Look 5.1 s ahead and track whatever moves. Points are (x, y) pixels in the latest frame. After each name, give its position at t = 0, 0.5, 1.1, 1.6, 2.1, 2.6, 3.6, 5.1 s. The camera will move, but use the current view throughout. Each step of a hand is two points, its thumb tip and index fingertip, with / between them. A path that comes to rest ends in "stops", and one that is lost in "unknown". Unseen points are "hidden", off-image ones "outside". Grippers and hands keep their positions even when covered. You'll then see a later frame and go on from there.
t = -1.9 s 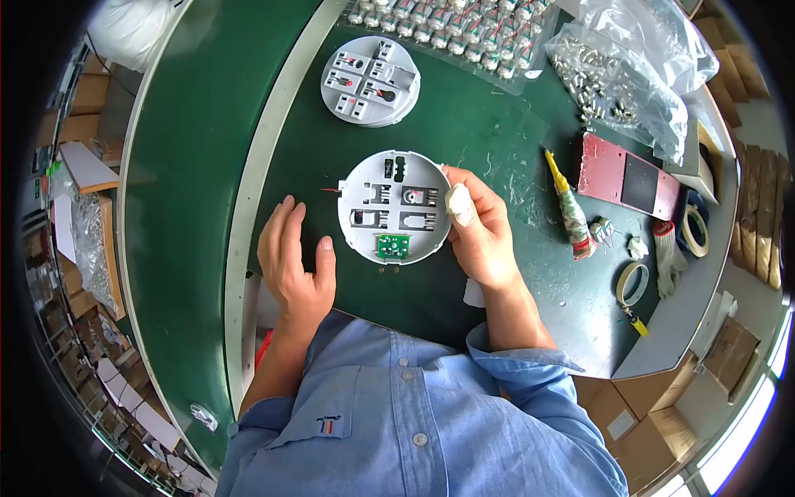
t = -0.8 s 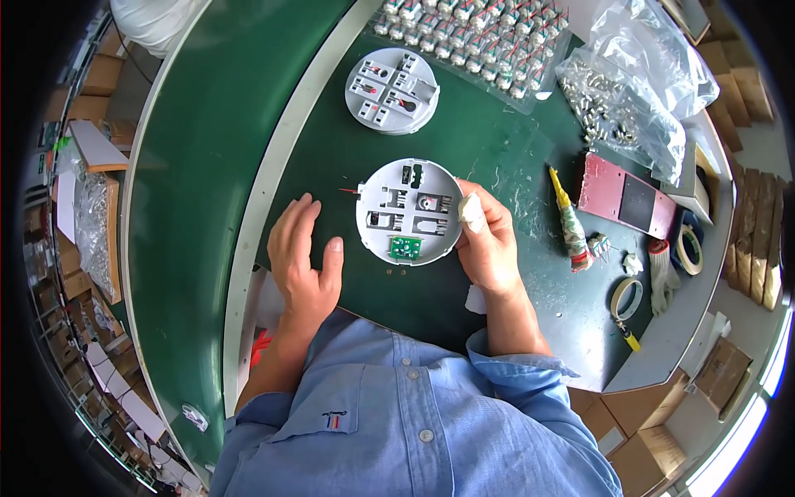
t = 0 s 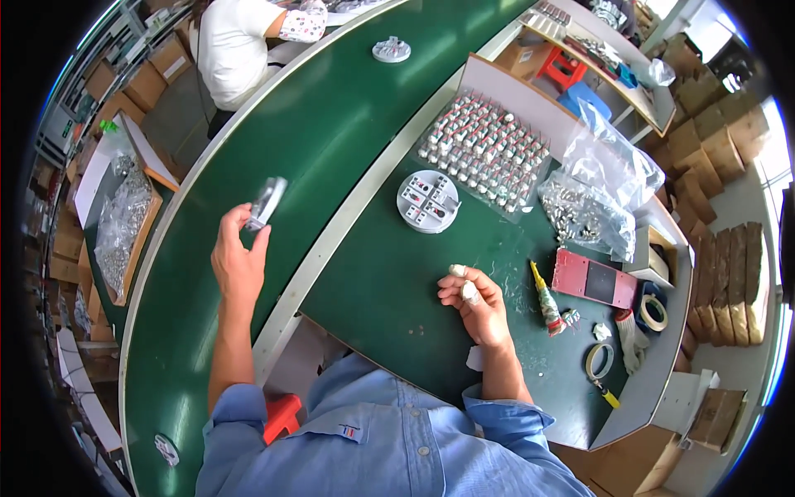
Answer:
round grey plastic housing: (266, 204) (240, 221) stops
round grey plastic housing: (427, 200) (432, 197) (442, 288) (412, 292) (420, 295) (412, 290) (420, 292) (420, 287)
small metal clip: hidden hidden hidden hidden hidden (447, 343) (423, 301) hidden
left hand: (274, 250)/(258, 223) (445, 217)/(422, 163) (407, 329)/(431, 273) (412, 328)/(411, 276) (422, 328)/(417, 273) (432, 352)/(432, 343) (413, 325)/(404, 267) (404, 324)/(395, 258)
right hand: (461, 289)/(449, 272) (457, 286)/(449, 270) (459, 295)/(468, 272) (567, 237)/(568, 224) (581, 228)/(583, 222) (440, 356)/(437, 335) (432, 313)/(424, 295) (484, 292)/(487, 268)

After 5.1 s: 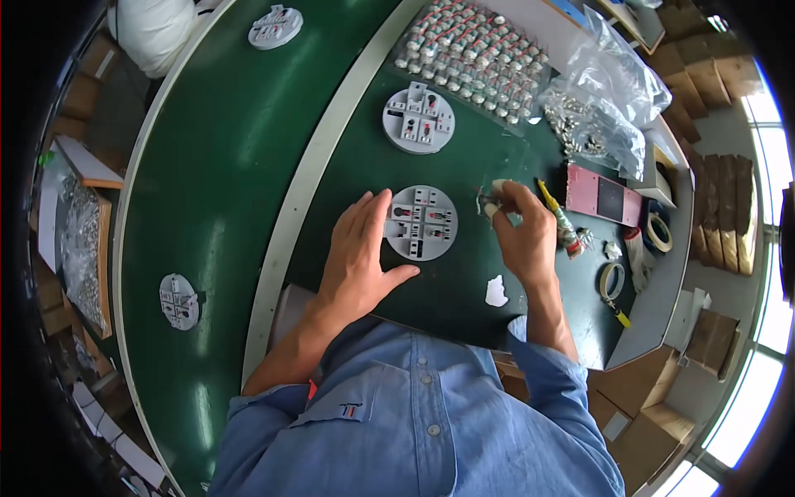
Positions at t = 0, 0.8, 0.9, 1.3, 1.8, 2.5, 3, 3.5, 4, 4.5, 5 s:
round grey plastic housing: (420, 222) (415, 217) (412, 220) (414, 220) (412, 218) (415, 216) (417, 215) (422, 211) (425, 209) (436, 242) (428, 236)
glue bottle with yellow tip: (562, 221) (562, 221) (562, 221) (564, 219) (429, 246) (468, 227) (507, 210) (557, 220) stops
small motor with wires: (491, 203) (393, 231) (394, 231) (392, 230) hidden hidden (407, 223) (407, 217) hidden hidden hidden
right hand: (493, 218)/(493, 190) (409, 249)/(393, 220) (471, 231)/(473, 192) (560, 256)/(572, 231) (417, 257)/(401, 222) (444, 249)/(443, 213) (462, 233)/(473, 207) (467, 233)/(459, 206) (457, 238)/(450, 220) (457, 249)/(447, 221) (461, 218)/(439, 210)

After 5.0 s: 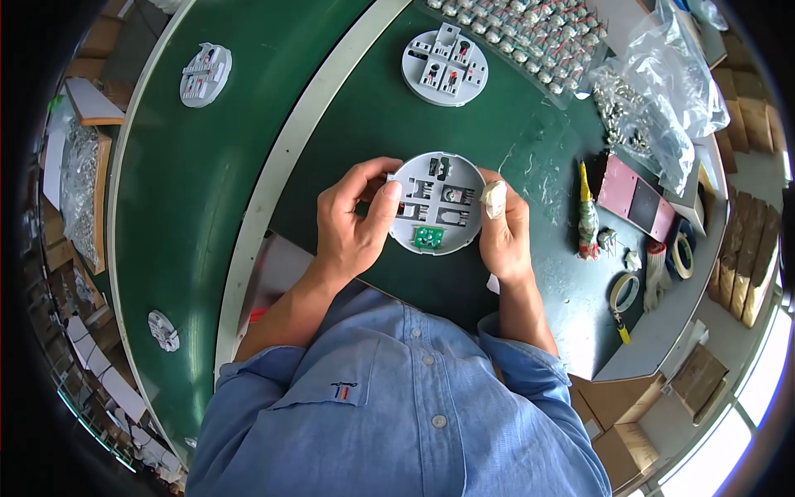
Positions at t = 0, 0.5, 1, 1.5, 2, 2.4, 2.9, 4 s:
round grey plastic housing: (436, 204) (439, 201) (440, 203) (430, 199) (226, 66) stops
round grey plastic housing: (205, 76) (205, 76) (205, 76) (205, 76) (205, 76) (192, 149) (362, 193) (409, 195)
left hand: (399, 188)/(396, 170) (393, 188)/(397, 173) (390, 187)/(396, 175) (392, 183)/(398, 168) (239, 111)/(218, 69) (173, 130)/(177, 125) (313, 180)/(320, 163) (408, 278)/(414, 290)
right hand: (480, 188)/(457, 174) (490, 188)/(460, 172) (487, 188)/(461, 171) (489, 180)/(465, 159) (487, 183)/(474, 166) (472, 191)/(464, 174) (615, 120)/(616, 115) (420, 300)/(418, 282)

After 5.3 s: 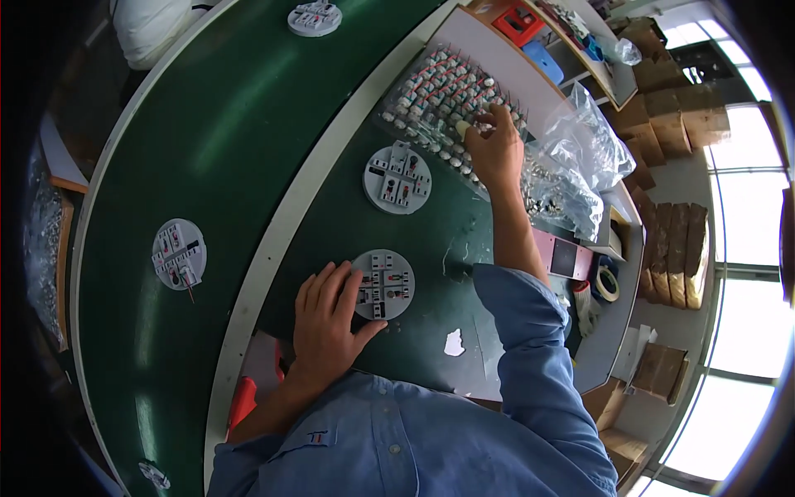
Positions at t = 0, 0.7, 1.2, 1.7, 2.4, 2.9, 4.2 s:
small motor with wires: (473, 128) (441, 244) (447, 260) (452, 259) (435, 257) hidden hidden
left hand: (380, 322)/(359, 274) (370, 321)/(357, 268) (372, 315)/(351, 262) (369, 318)/(346, 269) (347, 318)/(325, 266) (353, 313)/(335, 266) (385, 313)/(357, 266)
right hand: (470, 131)/(487, 110) (444, 261)/(448, 227) (446, 275)/(452, 248) (450, 272)/(460, 249) (431, 270)/(437, 246) (574, 342)/(579, 342) (496, 165)/(493, 140)

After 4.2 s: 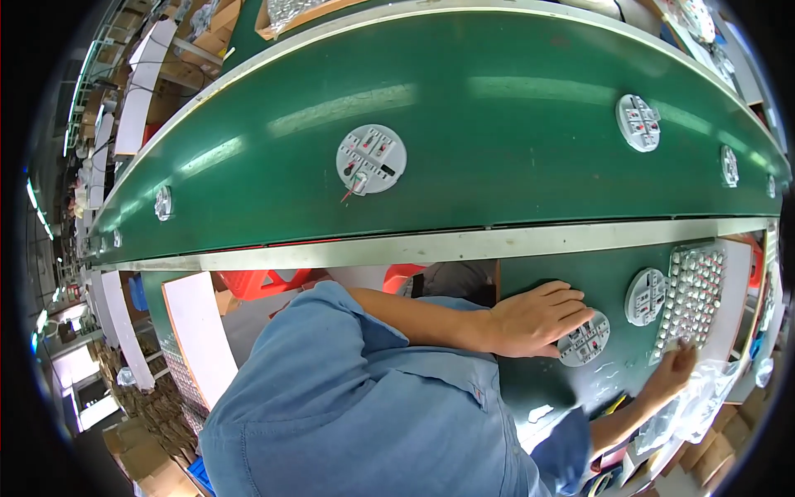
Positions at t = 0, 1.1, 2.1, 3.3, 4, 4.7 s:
round grey plastic housing: (583, 337) (582, 339) (584, 336) (582, 337) (541, 335) (521, 332)
small motor with wires: (682, 344) (570, 336) (564, 327) (560, 329) (527, 330) (510, 327)
left hand: (553, 350)/(591, 312) (545, 343)/(587, 312) (592, 184)/(602, 116) (555, 330)/(587, 298) (514, 340)/(541, 309) (499, 340)/(522, 303)
right hand: (673, 353)/(687, 339) (565, 352)/(582, 333) (558, 340)/(575, 326) (551, 339)/(570, 322) (631, 364)/(632, 355) (621, 365)/(628, 358)

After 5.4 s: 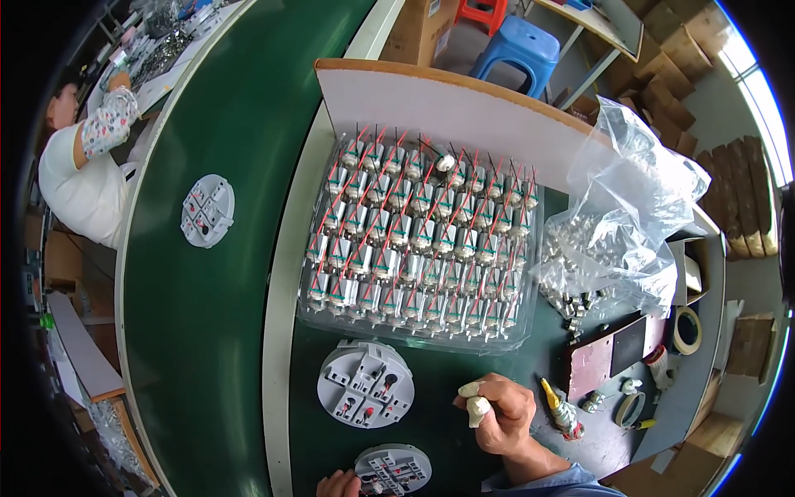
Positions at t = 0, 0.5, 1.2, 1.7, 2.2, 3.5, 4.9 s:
round grey plastic housing: (393, 470) (389, 467) (393, 454) (396, 455) (401, 457) (401, 456) (408, 458)
glue bottle with yellow tip: (563, 411) (563, 411) (554, 401) (593, 398) (415, 496) (544, 426) (554, 456)
small motor with wires: (376, 488) (372, 483) (376, 466) (379, 464) hidden (387, 463) (393, 467)
left hand: (389, 494)/(354, 477) (389, 488)/(355, 477) (392, 474)/(349, 459) (397, 468)/(366, 455) (399, 472)/(370, 458) (401, 472)/(372, 458) (402, 480)/(379, 465)
right hand: (470, 400)/(463, 395) (466, 395)/(462, 389) (533, 405)/(541, 382) (561, 436)/(576, 404) outside/(375, 495) (519, 449)/(533, 421) (438, 472)/(411, 452)

